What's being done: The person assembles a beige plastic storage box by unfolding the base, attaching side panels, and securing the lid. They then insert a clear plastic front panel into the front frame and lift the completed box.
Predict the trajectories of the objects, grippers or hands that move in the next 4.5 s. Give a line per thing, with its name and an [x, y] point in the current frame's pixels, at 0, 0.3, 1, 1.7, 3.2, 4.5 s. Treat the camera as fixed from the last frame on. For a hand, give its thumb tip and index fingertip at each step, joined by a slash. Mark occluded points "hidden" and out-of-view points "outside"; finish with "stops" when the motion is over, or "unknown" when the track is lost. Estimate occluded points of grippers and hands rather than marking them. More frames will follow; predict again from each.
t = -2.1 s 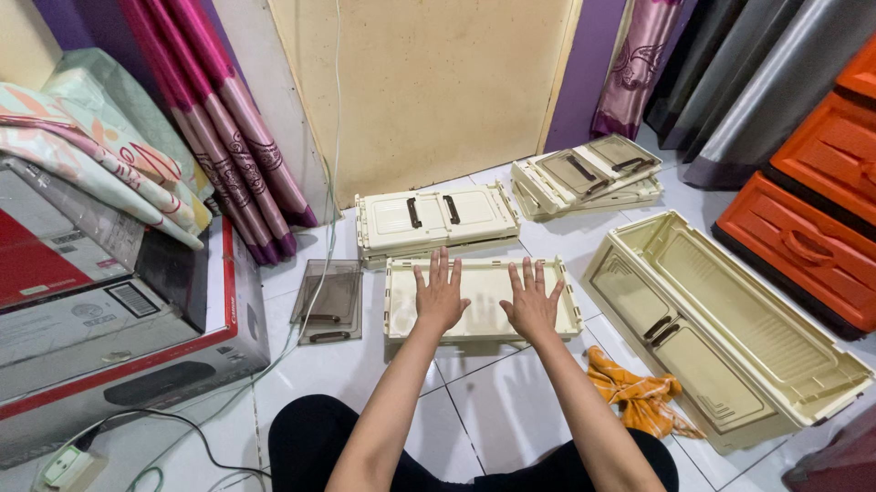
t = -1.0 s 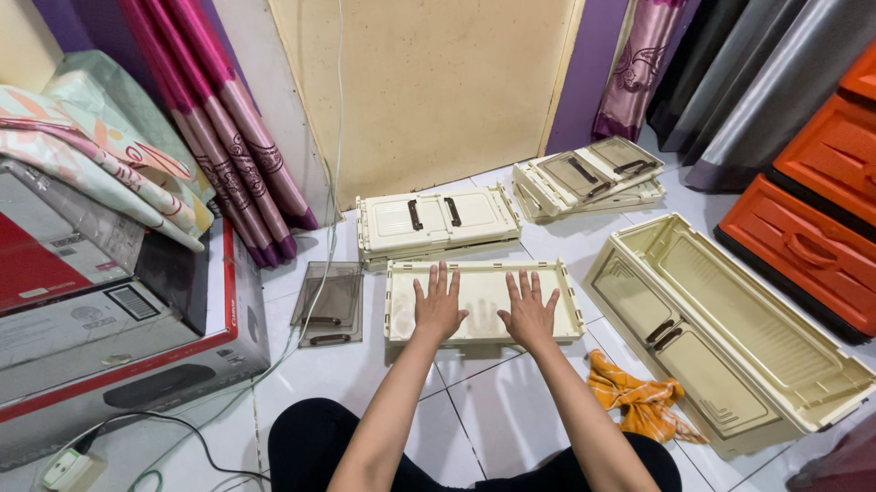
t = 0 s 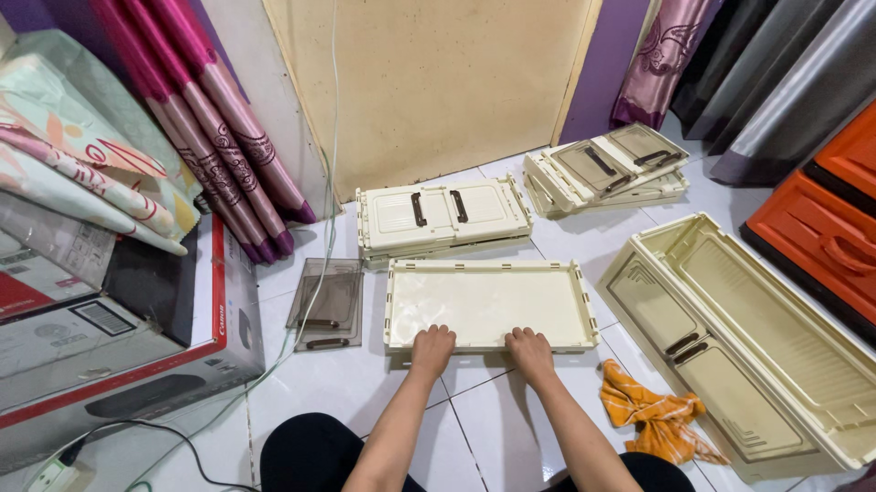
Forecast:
beige plastic base tray: [489, 306] [490, 305] [494, 374] [497, 396] [498, 386] [498, 386]
beige open rectangular frame: hidden hidden [484, 288] [484, 288] [484, 288] [504, 310]
left hand: [445, 346]/[447, 344] [442, 344]/[447, 340] [432, 414]/[439, 404] [432, 424]/[444, 417] [460, 346]/[457, 332] [442, 347]/[436, 333]
right hand: [518, 348]/[514, 346] [510, 353]/[513, 345] [538, 422]/[526, 415] [534, 436]/[528, 432] [518, 341]/[519, 327] [529, 341]/[527, 341]

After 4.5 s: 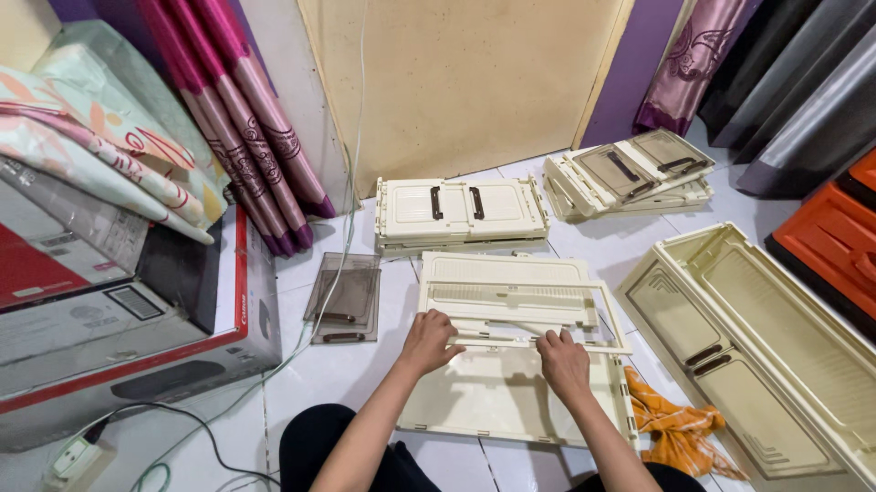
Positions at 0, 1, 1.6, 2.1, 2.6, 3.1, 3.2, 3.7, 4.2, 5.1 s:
beige open rectangular frame: [520, 316] [516, 381] [516, 380] [519, 385] [517, 384] [519, 388] [520, 387] [510, 381] [515, 382] [508, 379]
left hand: [457, 350]/[452, 336] [419, 388]/[427, 375] [407, 384]/[404, 344] [417, 385]/[417, 358] [419, 410]/[412, 351] [413, 416]/[415, 353] [414, 416]/[415, 353] [469, 424]/[477, 413] [472, 423]/[473, 421] [522, 435]/[538, 419]
right hand: [545, 349]/[543, 349] [540, 432]/[542, 426] [536, 430]/[532, 422] [533, 437]/[529, 424] [443, 461]/[428, 420] [446, 457]/[428, 423] [443, 458]/[427, 423] [499, 456]/[493, 415] [498, 458]/[493, 420] [549, 435]/[549, 431]

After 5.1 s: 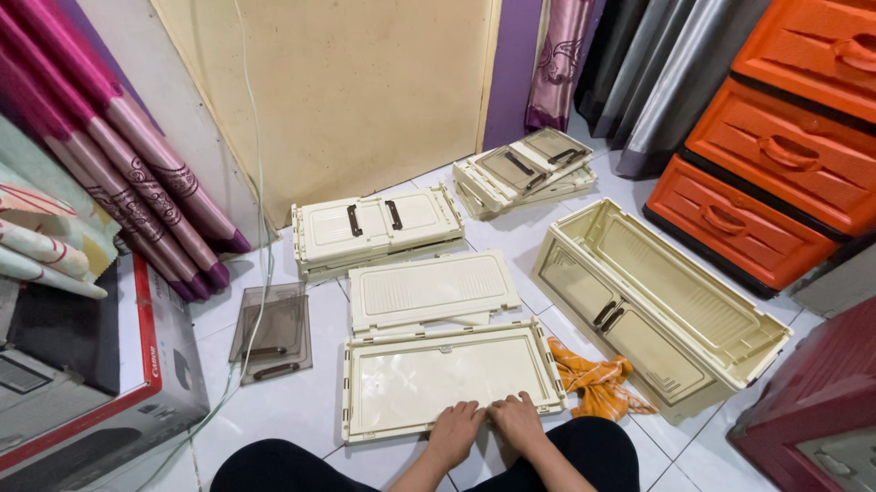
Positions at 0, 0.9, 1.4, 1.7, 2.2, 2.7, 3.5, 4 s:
left hand: [469, 427]/[481, 408] [470, 430]/[487, 411] [469, 426]/[487, 411] [468, 426]/[486, 411] [461, 385]/[461, 369] [423, 333]/[413, 311] [431, 331]/[425, 306] [398, 324]/[409, 292]
right hand: [494, 420]/[493, 417] [535, 406]/[527, 404] [541, 407]/[533, 408] [539, 404]/[533, 407] [514, 373]/[513, 360] [497, 301]/[514, 284] [511, 288]/[517, 288] [536, 294]/[537, 287]

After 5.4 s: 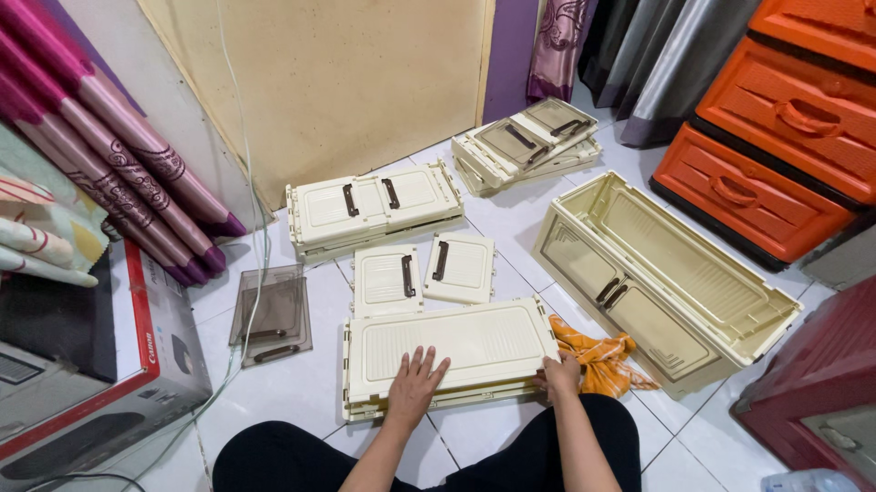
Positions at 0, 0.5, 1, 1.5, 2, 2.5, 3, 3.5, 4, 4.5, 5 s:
left hand: [425, 379]/[447, 356] [429, 383]/[448, 360] [427, 384]/[447, 359] [428, 385]/[447, 361] [427, 385]/[447, 363] [430, 386]/[447, 364] [432, 385]/[447, 364] [433, 384]/[447, 364] [432, 384]/[447, 365] [376, 385]/[386, 355] [374, 391]/[387, 362]
right hand: [544, 354]/[551, 347] [549, 360]/[560, 346] [549, 356]/[555, 340] [500, 331]/[515, 309] [494, 324]/[512, 305] [493, 324]/[511, 307] [456, 340]/[464, 318] [451, 339]/[465, 317] [452, 336]/[464, 319] [450, 338]/[464, 318] [410, 349]/[418, 324]

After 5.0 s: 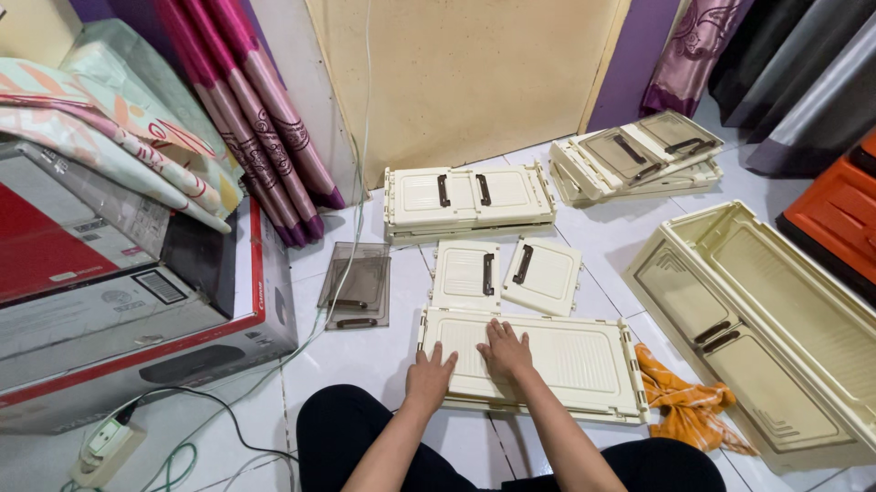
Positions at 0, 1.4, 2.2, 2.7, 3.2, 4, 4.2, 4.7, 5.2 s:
small beige door with dark handle: [467, 275] [467, 275] [467, 275] [467, 275] [465, 271] [482, 299] [475, 329] [466, 345] [467, 346]
left hand: [438, 378]/[454, 353] [443, 383]/[446, 367] [442, 381]/[448, 362] [435, 340]/[432, 313] [434, 297]/[428, 293] [420, 305]/[420, 299] [408, 330]/[402, 324] [423, 349]/[431, 341] [435, 345]/[435, 321]
right hand: [479, 346]/[490, 323] [443, 342]/[441, 320] [445, 333]/[443, 319] [490, 292]/[504, 288] [492, 291]/[507, 290] [511, 327]/[512, 319] [504, 357]/[510, 348] [496, 369]/[505, 360] [497, 370]/[505, 363]

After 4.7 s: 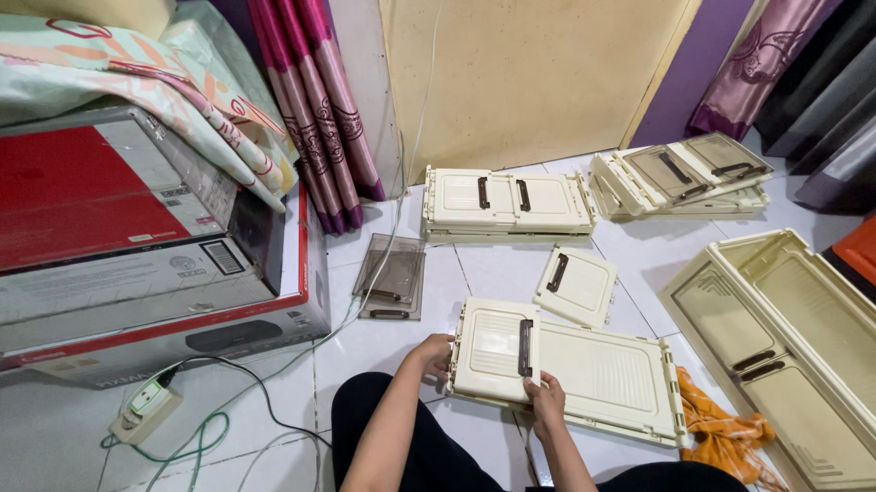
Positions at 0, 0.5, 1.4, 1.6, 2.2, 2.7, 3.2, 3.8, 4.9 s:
left hand: [453, 348]/[460, 342] [466, 345]/[466, 322] [486, 366]/[474, 320] [488, 366]/[475, 321] [481, 380]/[471, 341] [478, 387]/[468, 347] [451, 352]/[449, 331] [457, 370]/[450, 356] [531, 384]/[530, 353]
right hand: [525, 375]/[533, 368] [525, 377]/[533, 371] [522, 382]/[531, 379] [523, 381]/[531, 376] [522, 379]/[532, 374] [521, 380]/[530, 375] [522, 380]/[532, 377] [520, 378]/[529, 375] [604, 326]/[603, 322]

